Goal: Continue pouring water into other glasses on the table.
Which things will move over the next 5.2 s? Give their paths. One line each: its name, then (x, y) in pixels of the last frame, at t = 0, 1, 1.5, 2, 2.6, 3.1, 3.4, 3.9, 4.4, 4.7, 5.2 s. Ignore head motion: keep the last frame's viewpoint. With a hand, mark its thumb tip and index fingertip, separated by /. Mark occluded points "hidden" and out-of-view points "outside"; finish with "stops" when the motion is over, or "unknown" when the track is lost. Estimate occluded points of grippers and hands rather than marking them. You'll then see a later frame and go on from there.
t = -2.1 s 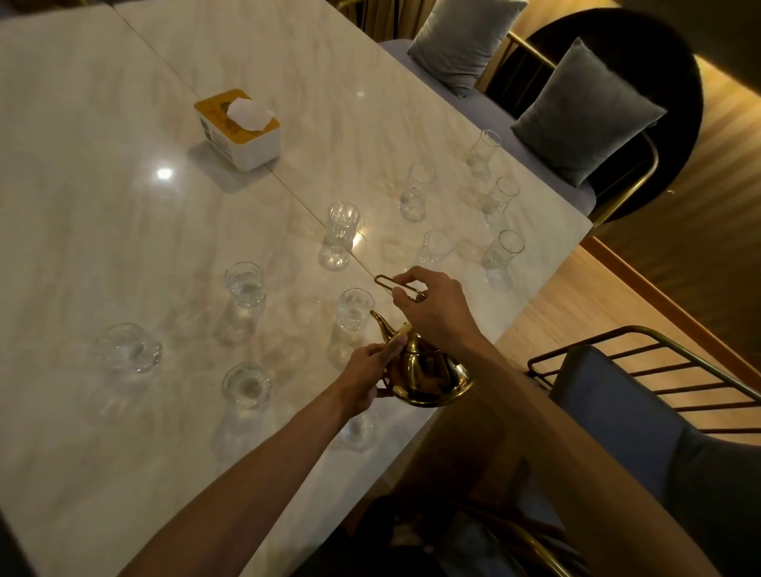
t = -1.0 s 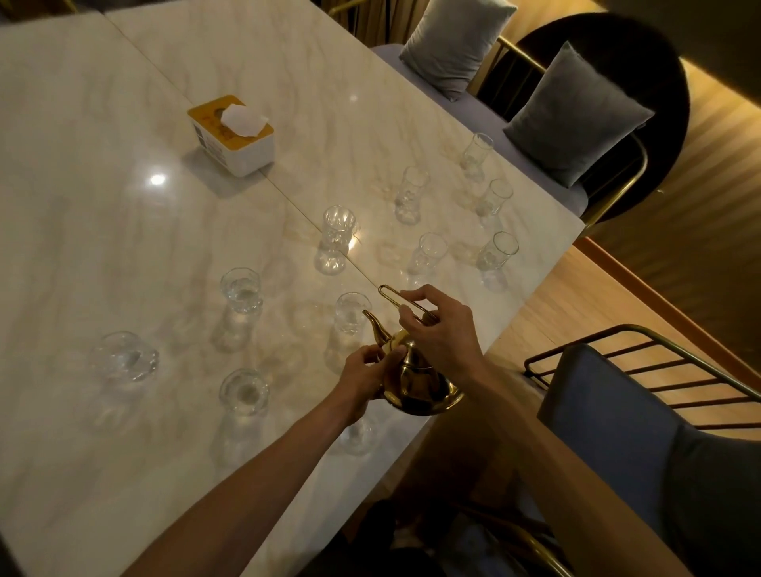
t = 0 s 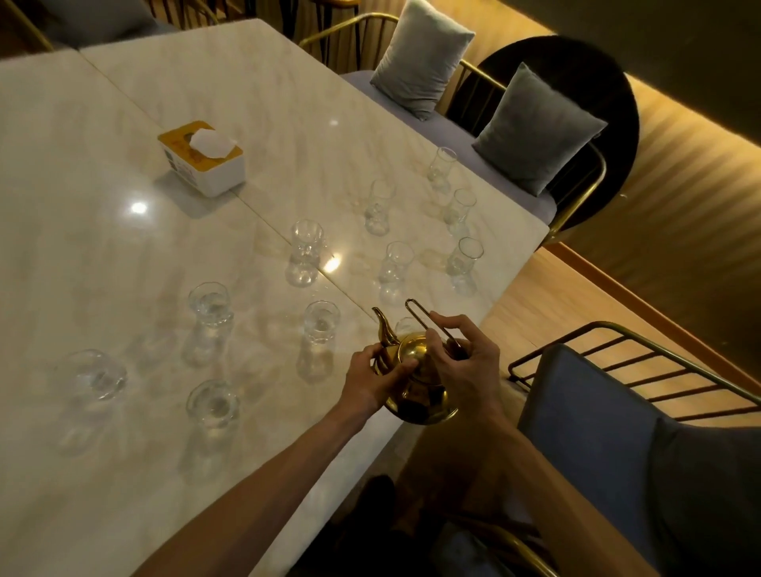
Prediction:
gold teapot: (419, 379) (498, 396) (502, 395) (500, 393) stops
left hand: (416, 362)/(391, 346) (493, 370)/(456, 369) (483, 364)/(463, 371) (481, 363)/(466, 374) (483, 362)/(469, 375) (478, 361)/(471, 374) (477, 359)/(471, 373) (475, 360)/(467, 373) (474, 360)/(468, 373) (472, 360)/(467, 372) (483, 361)/(453, 367)
right hand: (429, 333)/(434, 318) (495, 336)/(492, 321) (486, 326)/(481, 314) (477, 320)/(470, 310) (474, 318)/(467, 305) (467, 316)/(460, 305) (466, 314)/(460, 302) (461, 314)/(456, 305) (461, 315)/(455, 304) (461, 315)/(454, 304) (479, 323)/(476, 312)

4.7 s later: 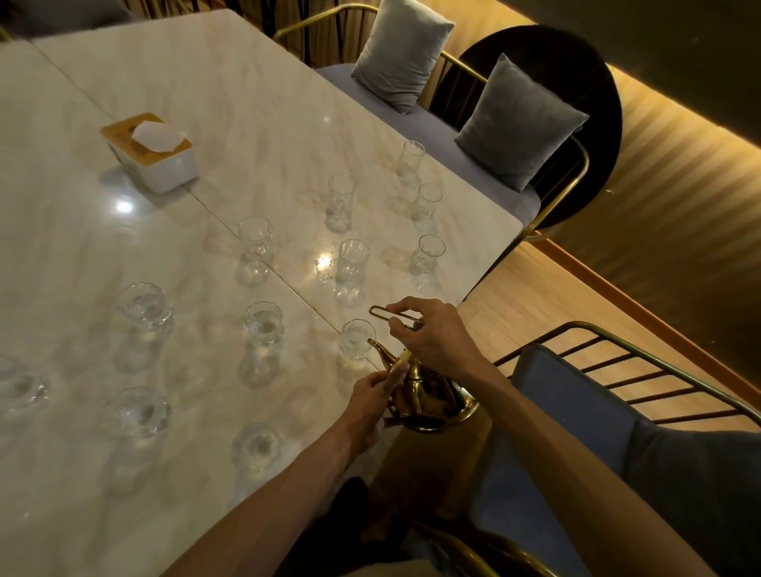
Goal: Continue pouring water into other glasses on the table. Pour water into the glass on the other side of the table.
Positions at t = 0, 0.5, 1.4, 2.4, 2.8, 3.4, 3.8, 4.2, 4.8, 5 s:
gold teapot: (430, 399) (430, 398) (428, 323) (311, 228) (303, 235) (307, 233) (314, 235) stops
left hand: (408, 366)/(409, 378) (417, 366)/(396, 371) (424, 312)/(377, 288) (301, 224)/(286, 229) (291, 230)/(290, 242) (289, 224)/(301, 242) stops
right hand: (391, 317)/(387, 305) (410, 326)/(407, 314) (453, 265)/(454, 249) (302, 161)/(300, 146) (277, 164)/(273, 151) (266, 164)/(268, 161) (270, 165)/(272, 163) (267, 167)/(270, 164) stops

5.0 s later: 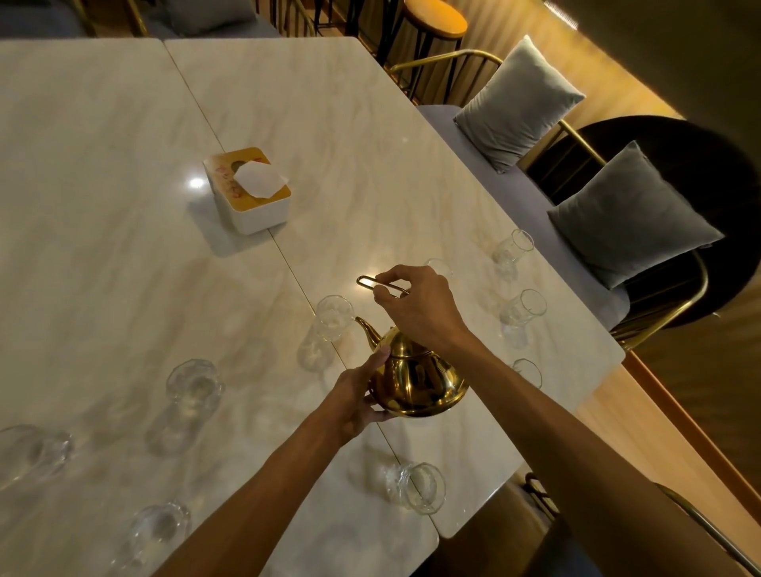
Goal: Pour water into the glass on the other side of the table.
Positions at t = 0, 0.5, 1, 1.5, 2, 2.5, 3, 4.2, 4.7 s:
gold teapot: (415, 376) (414, 375) (414, 375) (416, 376) (407, 382) (431, 380) (523, 405) (555, 433) (552, 427)
left hand: (393, 350)/(392, 361) (391, 350)/(392, 361) (390, 349)/(391, 361) (393, 349)/(394, 360) (389, 362)/(382, 368) (419, 358)/(398, 348) (520, 387)/(461, 352) (525, 410)/(496, 409) (520, 405)/(510, 414)
right hand: (377, 283)/(378, 276) (372, 282)/(374, 276) (371, 281)/(373, 274) (375, 282)/(376, 274) (392, 301)/(392, 294) (446, 311)/(446, 296) (567, 352)/(568, 334) (555, 372)/(561, 366) (528, 355)/(530, 349)

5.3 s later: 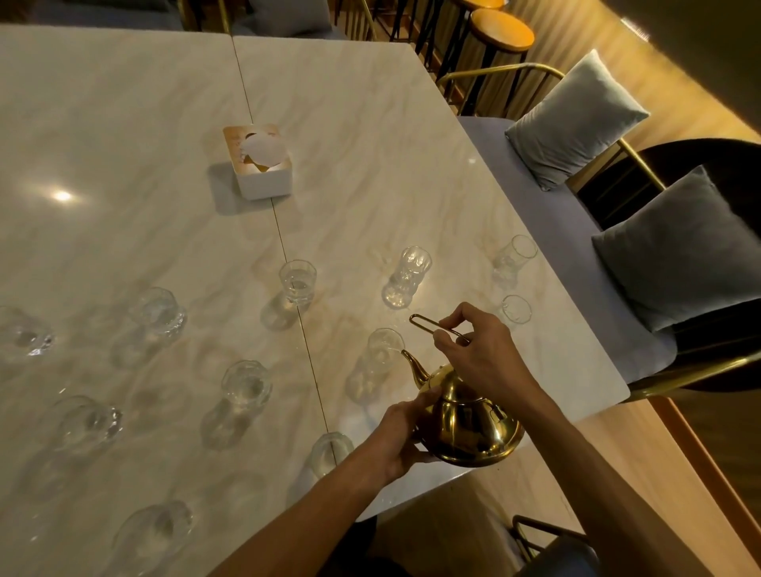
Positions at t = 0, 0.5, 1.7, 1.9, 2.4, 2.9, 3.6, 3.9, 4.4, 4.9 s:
gold teapot: (466, 418) (469, 423) (468, 419) (469, 418) (467, 424) (459, 432) (488, 429) (546, 444) (589, 466) (600, 467)
left hand: (439, 391)/(446, 407) (440, 391)/(449, 410) (438, 387)/(452, 405) (439, 387)/(453, 405) (440, 390)/(452, 405) (442, 403)/(439, 413) (481, 412)/(445, 386) (532, 425)/(493, 399) (567, 441)/(532, 431) (574, 435)/(552, 443)
right hand: (436, 330)/(441, 325) (432, 330)/(438, 326) (421, 321)/(427, 318) (419, 319)/(427, 316) (422, 322)/(428, 317) (442, 342)/(446, 335) (518, 378)/(523, 373) (576, 394)/(581, 387) (599, 399)/(598, 390) (578, 384)/(577, 376)

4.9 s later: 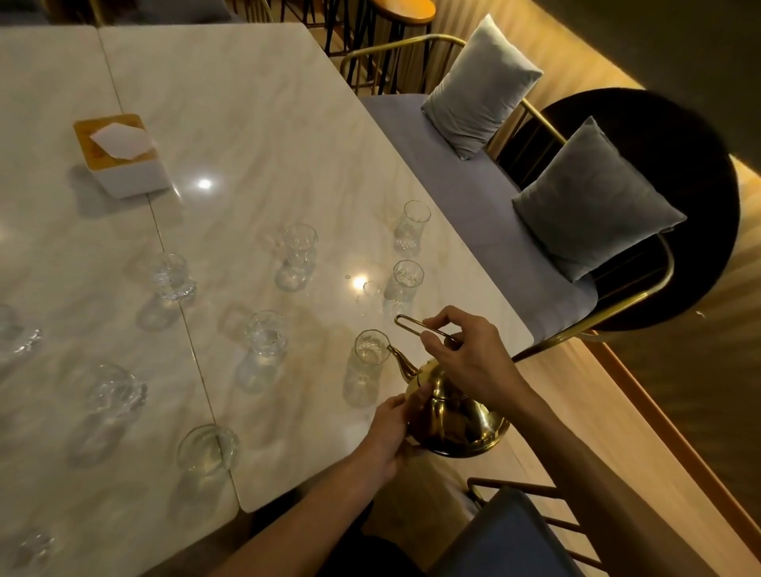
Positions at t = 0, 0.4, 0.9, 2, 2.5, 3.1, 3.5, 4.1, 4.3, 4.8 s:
gold teapot: (457, 410) (456, 409) (454, 402) (452, 395) (448, 396) (448, 401) (461, 407) (457, 368) (444, 336) (391, 261)
left hand: (434, 384)/(429, 397) (431, 386)/(435, 404) (426, 375)/(434, 396) (420, 369)/(438, 391) (416, 370)/(436, 393) (422, 374)/(430, 398) (440, 384)/(443, 398) (440, 352)/(414, 350) (430, 321)/(400, 319) (373, 244)/(366, 262)
right hand: (422, 332)/(424, 325) (411, 323)/(413, 319) (403, 316)/(405, 312) (391, 310)/(394, 306) (387, 310)/(390, 307) (396, 314)/(398, 310) (424, 324)/(427, 318) (450, 304)/(454, 297) (440, 268)/(442, 264) (364, 182)/(362, 174)

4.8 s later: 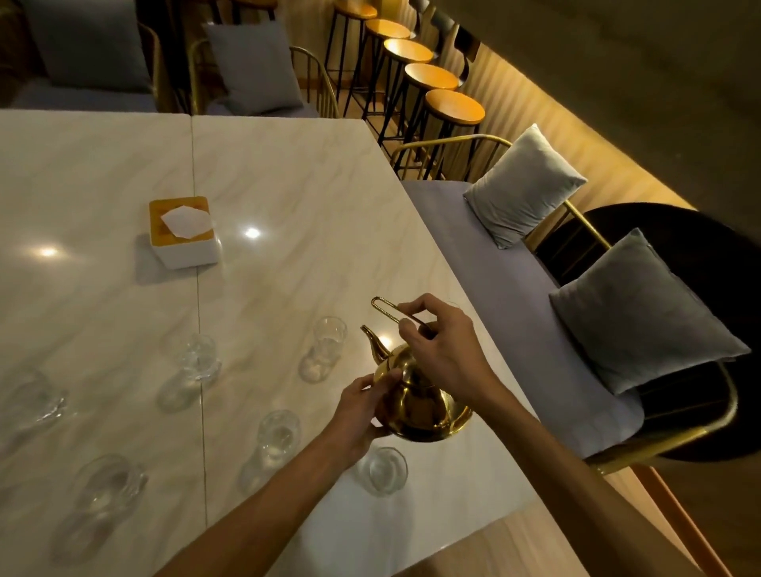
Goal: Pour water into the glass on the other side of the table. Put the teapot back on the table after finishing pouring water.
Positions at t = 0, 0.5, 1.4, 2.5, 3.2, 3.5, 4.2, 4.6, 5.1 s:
gold teapot: (420, 395) (402, 362) (393, 350) (394, 346) (396, 344) (397, 345) (390, 363) (394, 372) (466, 413)
left hand: (403, 371)/(393, 378) (375, 340)/(388, 358) (365, 334)/(382, 352) (363, 331)/(380, 349) (365, 329)/(384, 345) (365, 330)/(384, 345) (369, 344)/(380, 356) (383, 354)/(366, 352) (462, 393)/(432, 377)
right hand: (402, 316)/(401, 306) (359, 284)/(361, 281) (333, 278)/(343, 281) (329, 277)/(339, 281) (330, 272)/(339, 277) (330, 273)/(338, 278) (356, 286)/(355, 281) (396, 307)/(394, 296) (480, 369)/(487, 346)

